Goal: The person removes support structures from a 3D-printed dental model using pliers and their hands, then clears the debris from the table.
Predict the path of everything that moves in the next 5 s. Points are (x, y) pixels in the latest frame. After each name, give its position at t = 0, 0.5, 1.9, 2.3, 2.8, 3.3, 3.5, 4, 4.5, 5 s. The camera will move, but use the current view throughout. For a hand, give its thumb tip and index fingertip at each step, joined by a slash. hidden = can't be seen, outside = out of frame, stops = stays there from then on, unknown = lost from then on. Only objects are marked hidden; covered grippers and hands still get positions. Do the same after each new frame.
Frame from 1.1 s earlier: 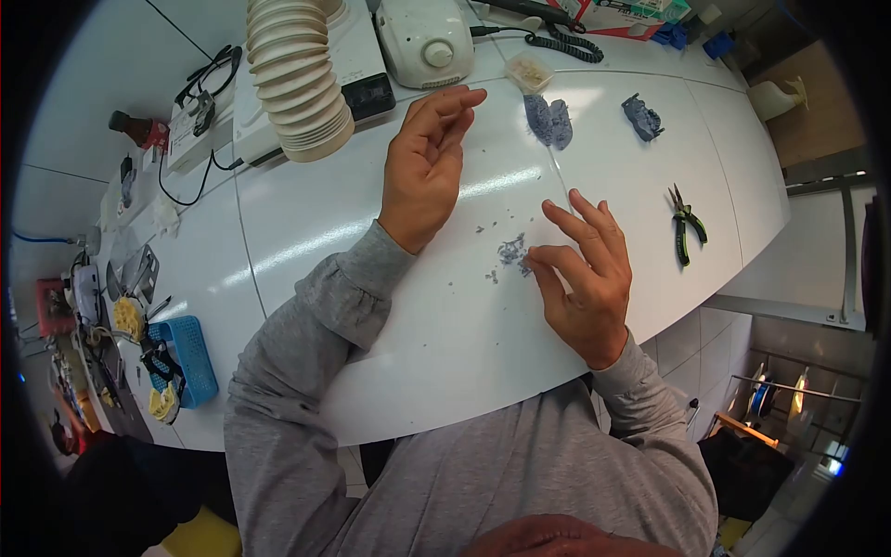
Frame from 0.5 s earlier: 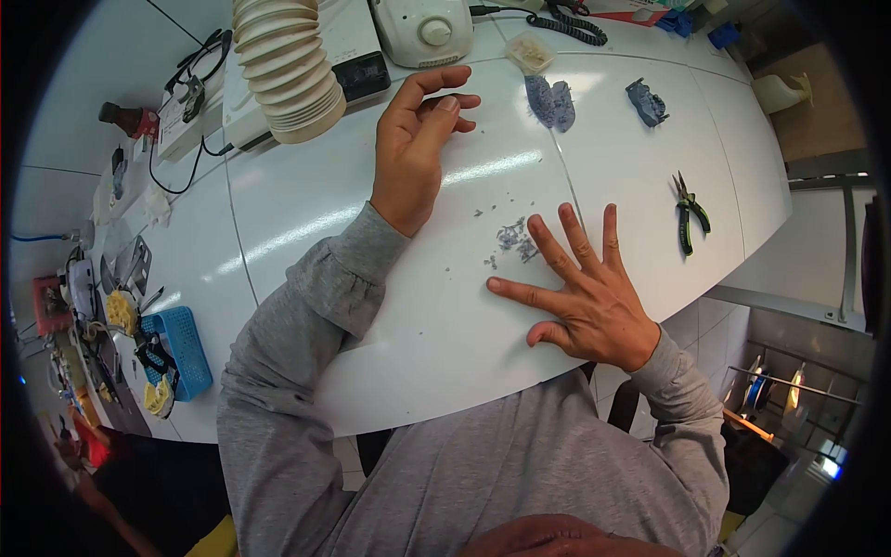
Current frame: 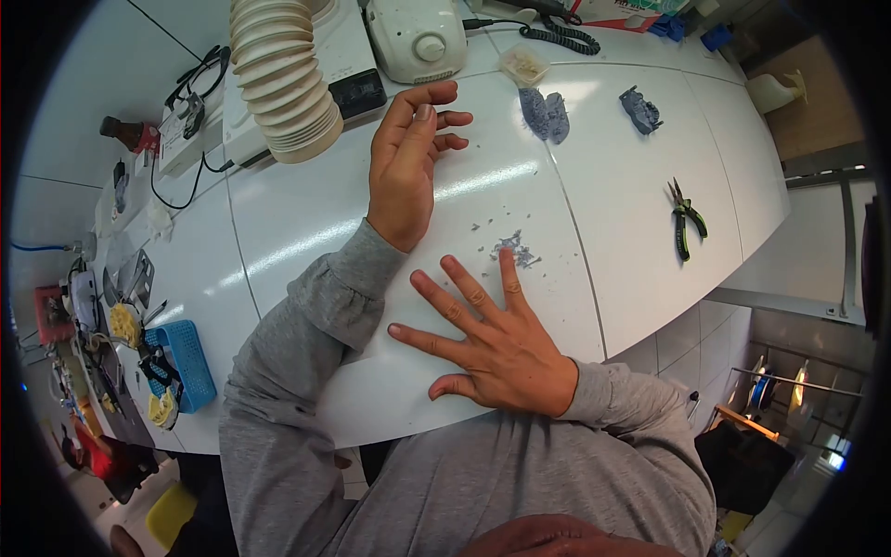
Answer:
pile of gray-blue resin fragments: (517, 252) (524, 250) (544, 238) (553, 223) (566, 210) (565, 203) (568, 211) (571, 209) (585, 209) (595, 230)
left hand: (426, 111)/(453, 90) (418, 107)/(451, 88) (422, 107)/(453, 88) (423, 109)/(454, 90) (425, 106)/(456, 88) (464, 123)/(468, 109) (478, 128)/(478, 123) (460, 156)/(465, 129) (513, 226)/(562, 207) (499, 184)/(518, 161)
right hand: (429, 403)/(396, 333) (429, 343)/(425, 252) (521, 300)/(530, 218) (550, 313)/(539, 237) (537, 281)/(538, 206) (572, 227)/(570, 214) (584, 203)/(571, 184) (600, 202)/(580, 188) (612, 206)/(597, 183) (611, 202)/(593, 184)

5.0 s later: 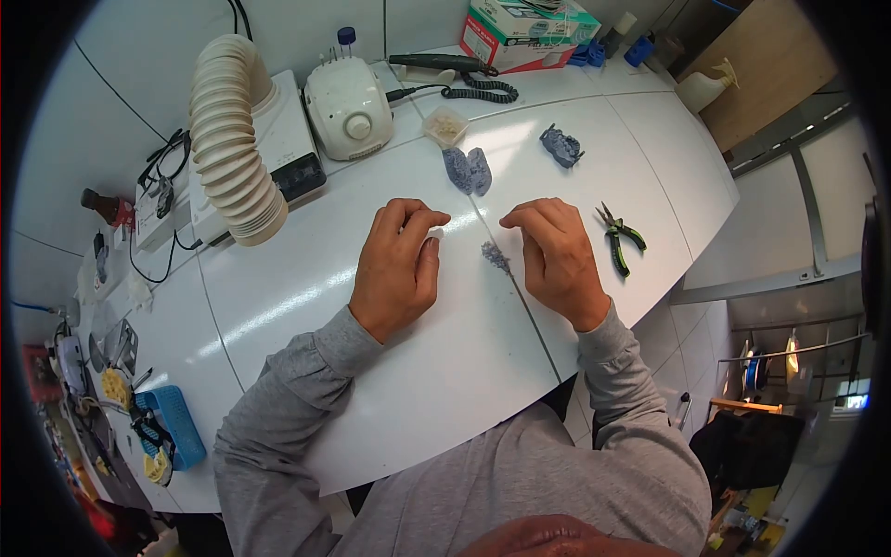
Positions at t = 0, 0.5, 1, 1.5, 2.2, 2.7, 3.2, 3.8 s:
gray-blue U-shaped dental print: (468, 171) (468, 171) (482, 174) (433, 172) (417, 194) (504, 272) (504, 262) (512, 288)
left hand: (426, 243)/(440, 220) (422, 236)/(434, 218) (397, 216)/(395, 193) (384, 207)/(381, 186) (379, 206)/(377, 187) (381, 205)/(383, 183) (390, 206)/(392, 187) (403, 209)/(402, 192)
right hand: (533, 240)/(513, 227) (483, 170)/(491, 145) (482, 201)/(489, 154) (435, 181)/(421, 153) (422, 190)/(404, 181) (511, 257)/(495, 260) (516, 253)/(501, 246) (532, 271)/(512, 270)

